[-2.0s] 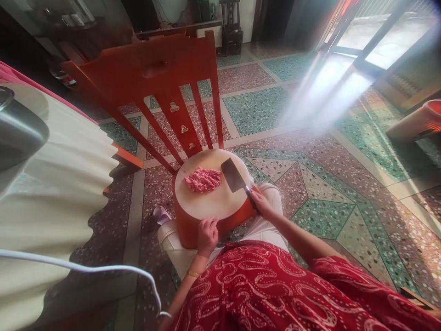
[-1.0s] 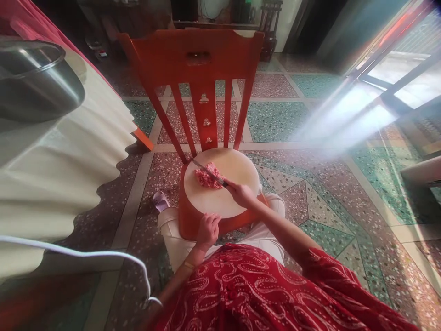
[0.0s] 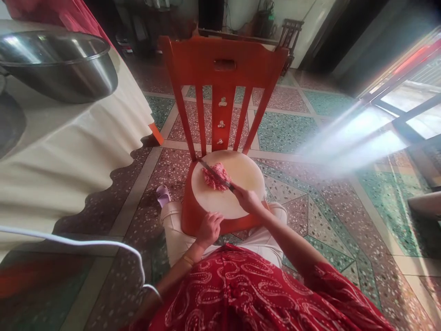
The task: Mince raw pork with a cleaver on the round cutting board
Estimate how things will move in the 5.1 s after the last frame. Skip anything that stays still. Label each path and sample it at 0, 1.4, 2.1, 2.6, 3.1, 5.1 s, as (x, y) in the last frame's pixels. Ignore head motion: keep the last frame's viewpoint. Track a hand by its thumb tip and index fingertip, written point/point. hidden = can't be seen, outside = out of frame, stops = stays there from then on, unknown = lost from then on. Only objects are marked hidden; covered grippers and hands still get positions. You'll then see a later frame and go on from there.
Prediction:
steel cleaver with black handle: (216, 175) (212, 166) (211, 184) (217, 182) (244, 181) (27, 22)
left hand: (216, 225)/(224, 218) (217, 225)/(224, 219) (217, 225)/(225, 219) (217, 225)/(225, 219) (216, 220)/(222, 214) (12, 19)/(4, 2)
right hand: (232, 193)/(229, 185) (231, 191)/(229, 182) (232, 202)/(228, 193) (239, 199)/(234, 195) (254, 198)/(250, 196) (56, 42)/(55, 43)

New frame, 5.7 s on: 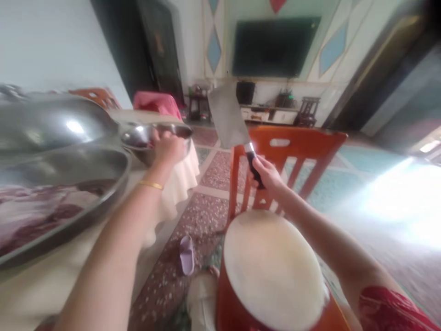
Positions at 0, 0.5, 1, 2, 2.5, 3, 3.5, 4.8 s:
steel cleaver with black handle: (233, 123) (276, 218) (261, 233) (275, 266) (310, 261) (259, 269) (221, 216) (176, 112)
left hand: (186, 143)/(181, 146) (222, 187)/(217, 181) (222, 251)/(222, 246) (232, 274)/(232, 267) (241, 279)/(233, 260) (243, 283)/(234, 264) (195, 243)/(194, 220) (131, 103)/(123, 93)
right hand: (251, 156)/(244, 157) (299, 240)/(298, 237) (283, 243)/(276, 232) (311, 290)/(299, 273) (335, 300)/(333, 310) (276, 309)/(275, 315) (236, 238)/(230, 243) (213, 130)/(207, 120)

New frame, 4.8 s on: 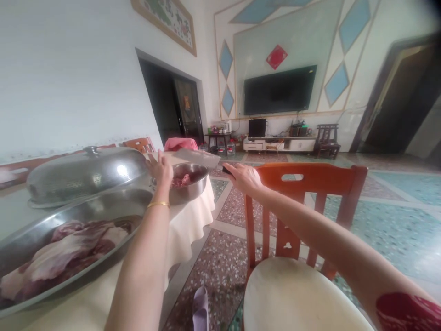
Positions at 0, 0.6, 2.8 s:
steel cleaver with black handle: (198, 161) (198, 168) (188, 164)
left hand: (166, 156)/(163, 149) (187, 170)/(186, 162) (162, 160)/(174, 160)
right hand: (229, 174)/(223, 165) (221, 174)/(211, 168) (207, 173)/(205, 175)

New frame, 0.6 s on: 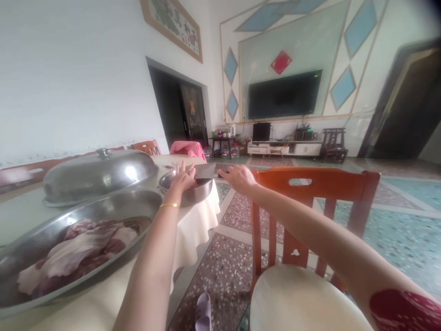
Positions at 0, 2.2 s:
steel cleaver with black handle: (206, 171) (196, 167)
left hand: (194, 172)/(193, 165) (171, 162)/(182, 162)
right hand: (229, 177)/(218, 171) (215, 175)/(212, 177)

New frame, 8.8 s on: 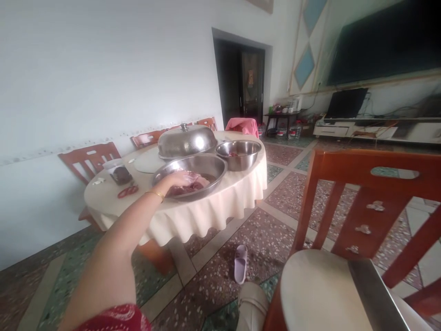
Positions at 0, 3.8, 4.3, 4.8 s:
small chunk of raw pork: hidden hidden (294, 232) outside

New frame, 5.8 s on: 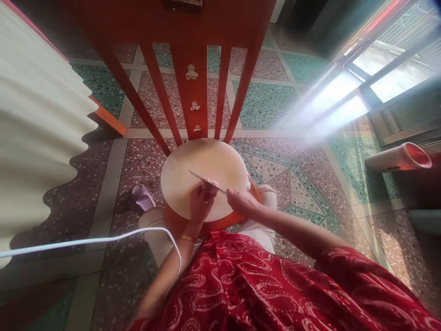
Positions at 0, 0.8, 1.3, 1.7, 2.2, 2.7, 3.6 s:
steel cleaver with black handle: (209, 182) (211, 185) (214, 184) (213, 192) (211, 201) (197, 194) (187, 191)
small chunk of raw pork: hidden (212, 186) (211, 186) (203, 195) (197, 195) (199, 191) (198, 189)
right hand: (230, 197)/(229, 197) (230, 196)/(227, 194) (231, 195)/(230, 194) (233, 207)/(234, 207) (235, 219)/(235, 219) (221, 206)/(220, 206) (209, 200)/(207, 194)

